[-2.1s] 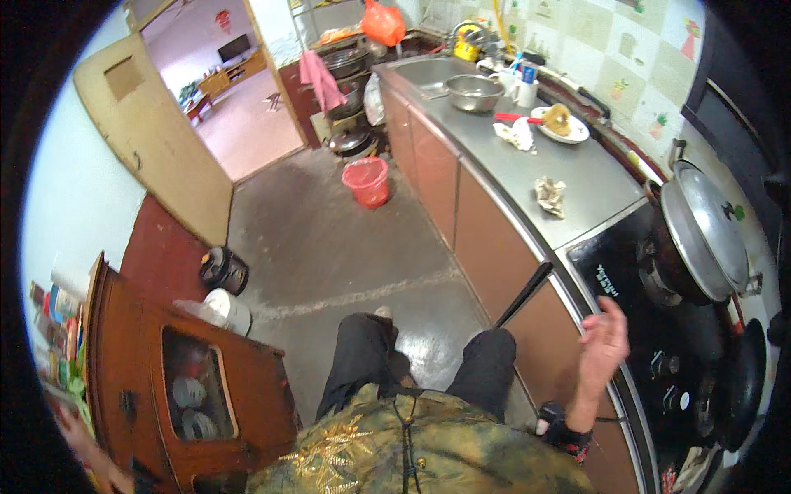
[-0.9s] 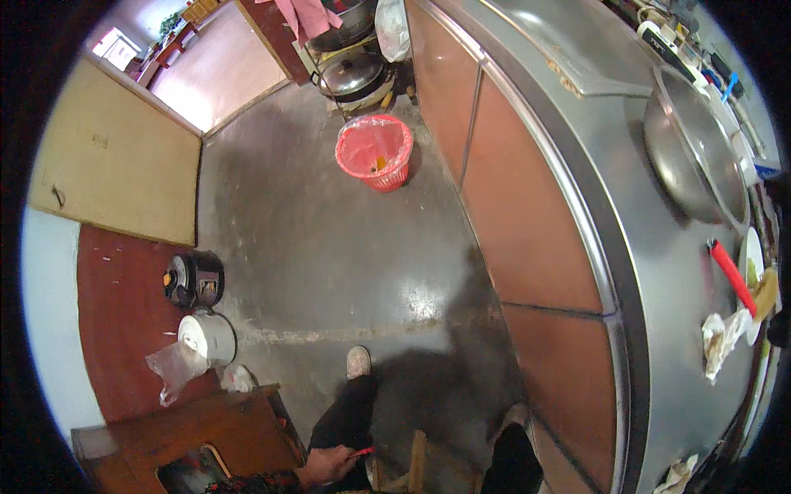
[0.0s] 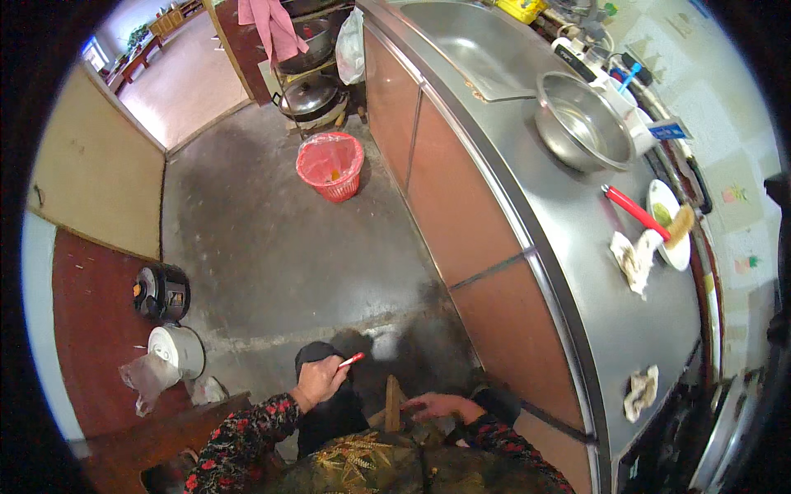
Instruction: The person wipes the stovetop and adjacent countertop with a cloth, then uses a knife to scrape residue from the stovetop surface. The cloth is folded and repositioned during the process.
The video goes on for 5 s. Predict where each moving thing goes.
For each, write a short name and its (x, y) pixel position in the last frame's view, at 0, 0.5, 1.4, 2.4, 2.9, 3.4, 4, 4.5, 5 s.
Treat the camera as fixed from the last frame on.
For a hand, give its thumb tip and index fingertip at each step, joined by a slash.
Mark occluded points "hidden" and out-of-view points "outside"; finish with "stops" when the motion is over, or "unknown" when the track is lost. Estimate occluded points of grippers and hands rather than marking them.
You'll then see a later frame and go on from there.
red-handled folding knife: (351, 361) (360, 355) hidden (316, 372) (529, 438) (572, 422) (584, 469) outside (596, 490)
stained beige cloth: (640, 393) (640, 393) (640, 393) (640, 393) (643, 395) (642, 353) stops
left hand: (349, 371)/(338, 370) (356, 367)/(348, 364) (303, 426)/(302, 430) (314, 391)/(304, 392) (518, 437)/(485, 442) (564, 438)/(569, 415) (585, 483)/(595, 470) (557, 493)/(551, 485) (599, 479)/(582, 480)
right hand: (414, 422)/(399, 410) (514, 462)/(513, 449) (526, 432)/(523, 424) (504, 489)/(501, 483) (614, 425)/(629, 401) (644, 371)/(657, 350) (573, 485)/(577, 471) (575, 493)/(572, 480) (628, 487)/(621, 481)

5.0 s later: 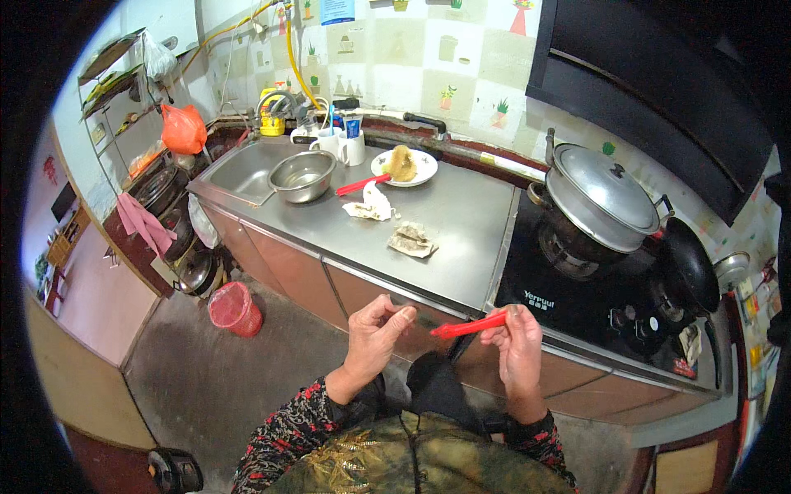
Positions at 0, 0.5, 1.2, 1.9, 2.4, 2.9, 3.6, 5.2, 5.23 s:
red-handled folding knife: (455, 329) (440, 278) (485, 239) (487, 248) (478, 267) (501, 247) (491, 255) (503, 232) (504, 232)
left hand: (411, 310)/(405, 322) (446, 282)/(454, 276) (483, 244)/(483, 240) (495, 243)/(495, 240) (487, 262)/(490, 257) (486, 262)/(496, 245) (475, 267)/(491, 259) (489, 244)/(492, 241) (489, 243)/(492, 241)
right hand: (513, 309)/(501, 313) (492, 307)/(479, 305) (533, 276)/(531, 284) (534, 276)/(526, 283) stops

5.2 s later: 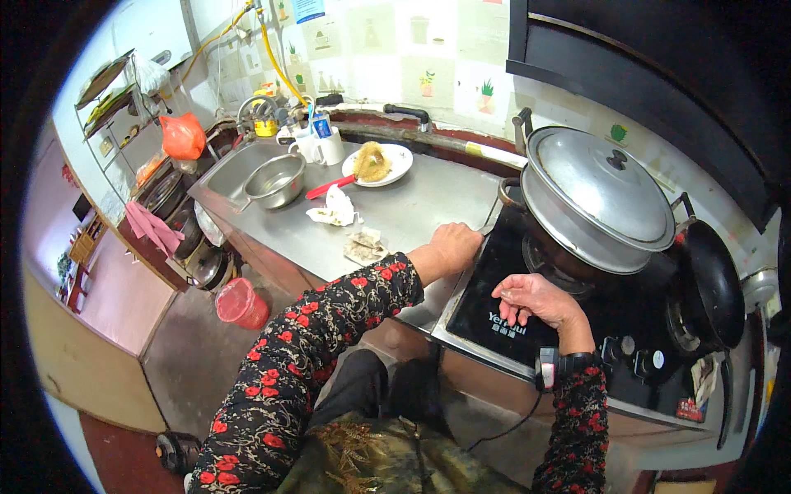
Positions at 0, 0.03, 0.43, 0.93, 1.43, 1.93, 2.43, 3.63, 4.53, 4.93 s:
red-handled folding knife: (483, 236) (484, 235) (487, 232) (490, 228) (488, 227) (495, 221) (471, 230) (493, 197) (465, 226) (448, 239)
small dirty wad of tissue: (507, 295) (507, 295) (512, 290) (512, 290) (512, 289) (510, 290) hidden (512, 301) (498, 284) (493, 280)
left hand: (466, 250)/(471, 246) (466, 249)/(470, 246) (467, 253)/(468, 251) (474, 243)/(473, 242) (473, 238)/(477, 236) (483, 241)/(482, 240) (475, 223)/(473, 227) (509, 191)/(505, 194) (482, 213)/(479, 214) (462, 234)/(466, 231)
right hand: (503, 294)/(497, 297) (503, 293)/(497, 297) (507, 289)/(500, 292) (507, 290)/(502, 293) (508, 288)/(503, 292) (507, 290)/(502, 293) (513, 291)/(506, 294) (507, 299)/(500, 303) (494, 280)/(489, 286) (491, 278)/(486, 282)

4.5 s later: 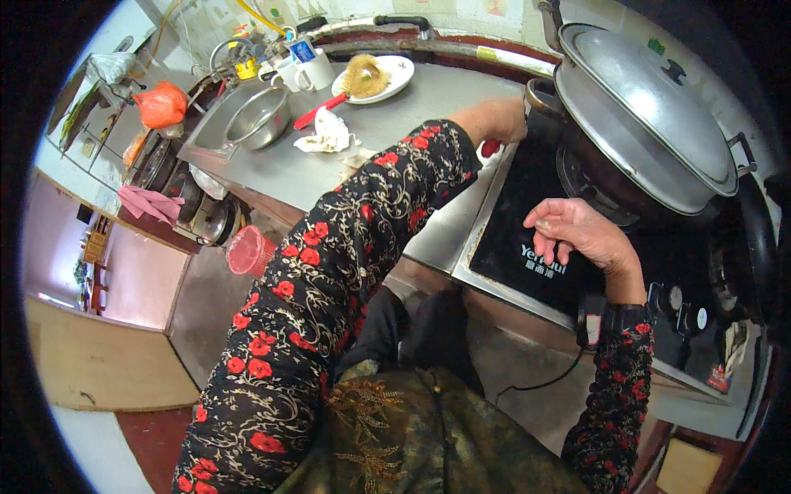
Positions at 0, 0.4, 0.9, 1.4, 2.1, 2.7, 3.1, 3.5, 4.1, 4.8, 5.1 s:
red-handled folding knife: (493, 146) (473, 163) (493, 157) hidden hidden hidden (511, 108) (489, 123) (331, 147) (335, 157) (335, 156)
left hand: (514, 130)/(510, 131) (491, 156)/(495, 152) (482, 174)/(494, 164) (493, 160)/(493, 158) (507, 140)/(505, 138) (515, 130)/(519, 127) (510, 120)/(508, 126) (493, 116)/(501, 123) (336, 156)/(345, 157) (335, 164)/(339, 153) (336, 166)/(338, 155)
right hand: (537, 222)/(530, 228) (532, 218)/(525, 222) (532, 220)/(525, 222) (534, 226)/(525, 228) (532, 233)/(524, 235) (535, 237)/(525, 239) (537, 239)/(528, 241) (544, 240)/(534, 242) (545, 200)/(536, 196) (525, 136)/(532, 134) (534, 128)/(543, 127)

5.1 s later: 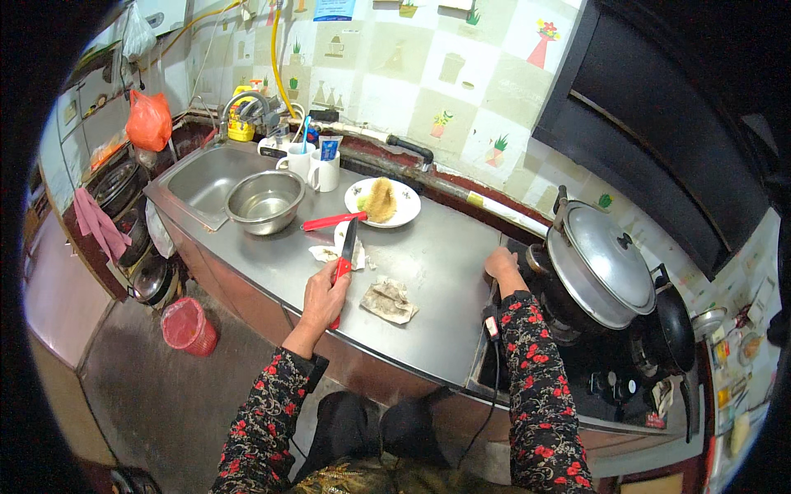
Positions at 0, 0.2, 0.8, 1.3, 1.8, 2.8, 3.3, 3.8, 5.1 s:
right hand: (489, 259)/(494, 258) (491, 255)/(495, 255) (506, 241)/(504, 242) (516, 247)/(518, 231) (511, 242)/(514, 235) (505, 245)/(511, 247) (509, 240)/(514, 243) (502, 247)/(506, 251) (493, 280)/(491, 270)

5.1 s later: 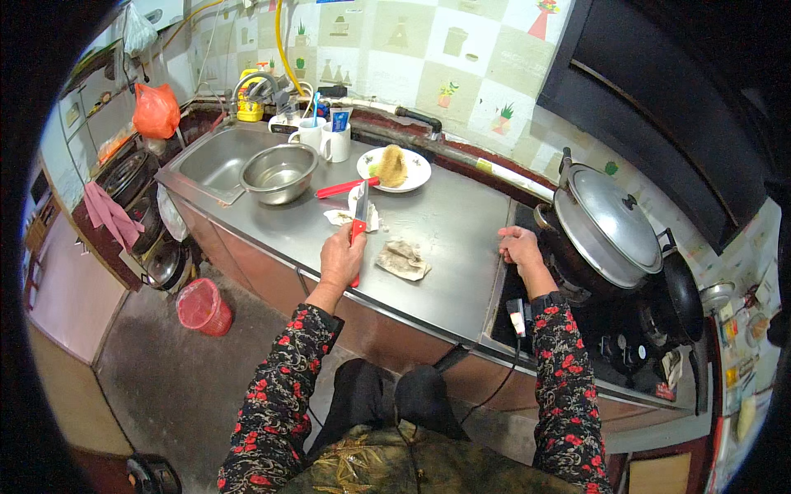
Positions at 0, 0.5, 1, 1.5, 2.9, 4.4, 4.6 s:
red-handled folding knife: (358, 228) (359, 228) (393, 234) (493, 263) (563, 325) stops
left hand: (361, 233)/(357, 226) (361, 234)/(358, 227) (399, 242)/(399, 241) (495, 270)/(498, 266) (492, 254)/(490, 242) (493, 230)/(494, 228) (496, 241)/(494, 234)
right hand: (502, 242)/(499, 233) (504, 218)/(502, 211) (496, 255)/(492, 250) (498, 271)/(494, 263) (567, 339)/(576, 323) stops

